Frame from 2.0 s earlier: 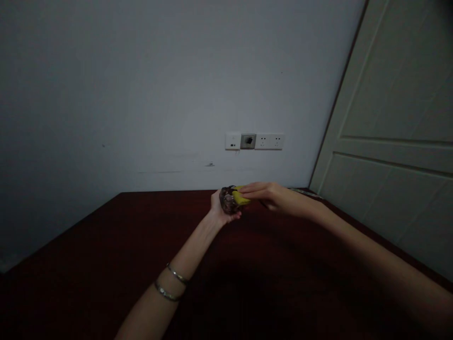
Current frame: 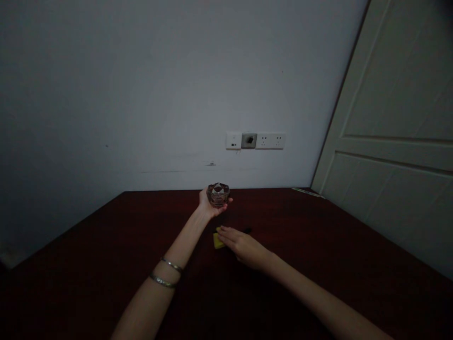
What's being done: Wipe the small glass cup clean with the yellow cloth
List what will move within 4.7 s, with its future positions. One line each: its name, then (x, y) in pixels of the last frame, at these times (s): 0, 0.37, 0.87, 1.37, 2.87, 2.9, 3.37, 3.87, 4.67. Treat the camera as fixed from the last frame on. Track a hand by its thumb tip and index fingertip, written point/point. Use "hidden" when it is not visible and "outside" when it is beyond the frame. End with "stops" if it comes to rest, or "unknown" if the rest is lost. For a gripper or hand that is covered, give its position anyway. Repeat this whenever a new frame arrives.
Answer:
small glass cup: (218, 195) (222, 196) (224, 197) (227, 198) (275, 211) (279, 212) (305, 229) (302, 232) (300, 234)
yellow cloth: (220, 240) (218, 246) (229, 244) stops
right hand: (238, 249)/(216, 236) (229, 258)/(212, 241) (236, 202)/(236, 181) (229, 209)/(230, 187) (286, 226)/(274, 201) (291, 228)/(278, 203) (319, 243)/(302, 218) (314, 246)/(298, 222) (310, 247)/(296, 224)

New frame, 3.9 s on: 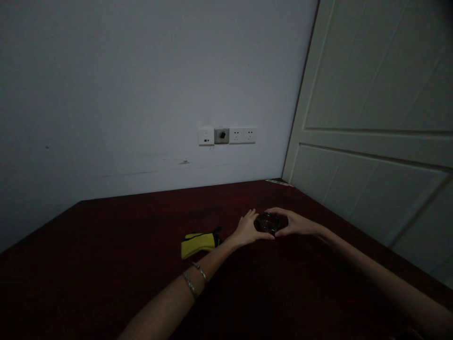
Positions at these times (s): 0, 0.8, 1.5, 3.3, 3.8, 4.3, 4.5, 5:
small glass cup: (270, 223) (268, 225) (268, 225) (266, 232) stops
left hand: (275, 241)/(263, 214) (274, 242)/(260, 217) (272, 241)/(260, 218) (175, 222)/(169, 216) (173, 228)/(173, 223) (173, 228)/(172, 224) (174, 228)/(173, 224) (181, 226)/(176, 221)
right hand: (277, 236)/(264, 213) (275, 237)/(263, 216) (274, 237)/(262, 216) (199, 221)/(200, 214) unknown

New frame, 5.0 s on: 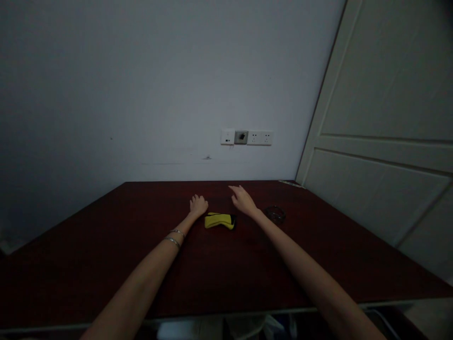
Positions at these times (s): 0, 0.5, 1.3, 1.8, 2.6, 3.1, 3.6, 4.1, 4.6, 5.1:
small glass cup: (275, 215) (275, 215) (277, 211) (274, 206) (187, 195) (171, 205) (169, 208) stops
left hand: (208, 201)/(204, 198) (256, 206)/(248, 192) (276, 221)/(273, 205) (273, 216)/(271, 201) (180, 204)/(187, 189) (164, 216)/(172, 201) (164, 219)/(171, 204) (164, 221)/(171, 205) (164, 221)/(172, 207) (184, 200)/(185, 192)
right hand: (233, 196)/(228, 188) (282, 210)/(285, 185) (280, 220)/(282, 197) (276, 215)/(280, 192) (182, 205)/(194, 181) (167, 217)/(180, 192) (167, 220)/(179, 194) (166, 222)/(178, 195) (168, 221)/(180, 193) (211, 207)/(208, 204)

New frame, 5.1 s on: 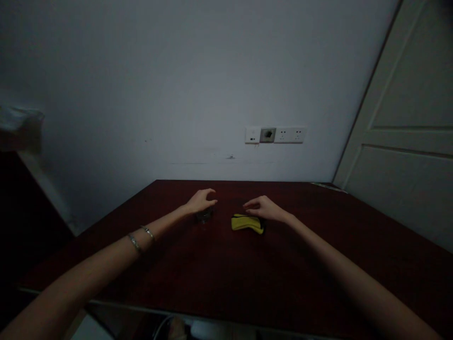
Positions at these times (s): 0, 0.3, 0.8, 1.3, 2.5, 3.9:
yellow cloth: (247, 224) (251, 224) (250, 225) (233, 205) (206, 216) (211, 216)
left hand: (217, 202)/(216, 194) (244, 228)/(248, 221) (240, 222)/(248, 218) (224, 216)/(230, 203) (191, 216)/(192, 211) (199, 201)/(207, 205)
right hand: (248, 211)/(243, 208) (260, 228)/(249, 219) (258, 218)/(248, 215) (250, 189)/(244, 187) (220, 209)/(214, 204) unknown

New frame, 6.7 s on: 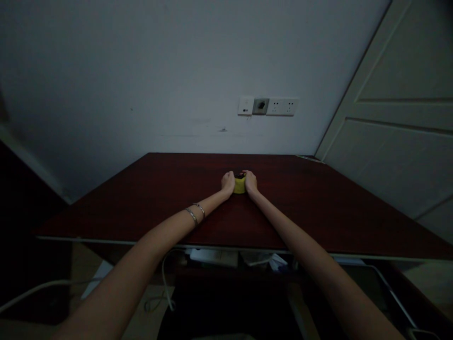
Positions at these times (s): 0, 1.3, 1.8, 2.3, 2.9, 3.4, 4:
yellow cloth: (239, 186) (237, 191) (251, 166) (252, 162) (267, 162) (256, 167) (241, 168)
left hand: (230, 172)/(236, 176) (236, 171)/(240, 168) (247, 151)/(247, 149) (250, 159)/(253, 154) (240, 187)/(235, 170) stops

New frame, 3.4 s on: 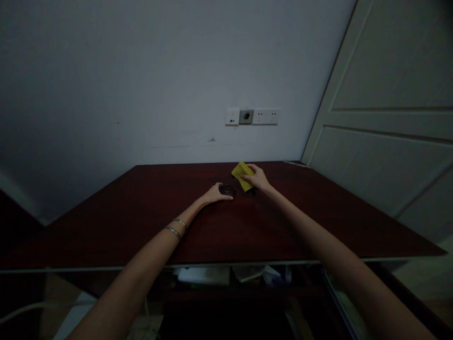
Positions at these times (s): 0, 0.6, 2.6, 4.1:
small glass cup: (226, 191) (226, 188) (226, 171) (220, 172)
yellow cloth: (243, 177) (229, 179) (244, 157) (222, 171)
left hand: (232, 199)/(225, 185) (231, 196)/(225, 183) (233, 179)/(224, 168) (222, 160)/(227, 169)
right hand: (241, 176)/(244, 167) (237, 181)/(227, 177) (245, 153)/(243, 156) (232, 177)/(223, 175)

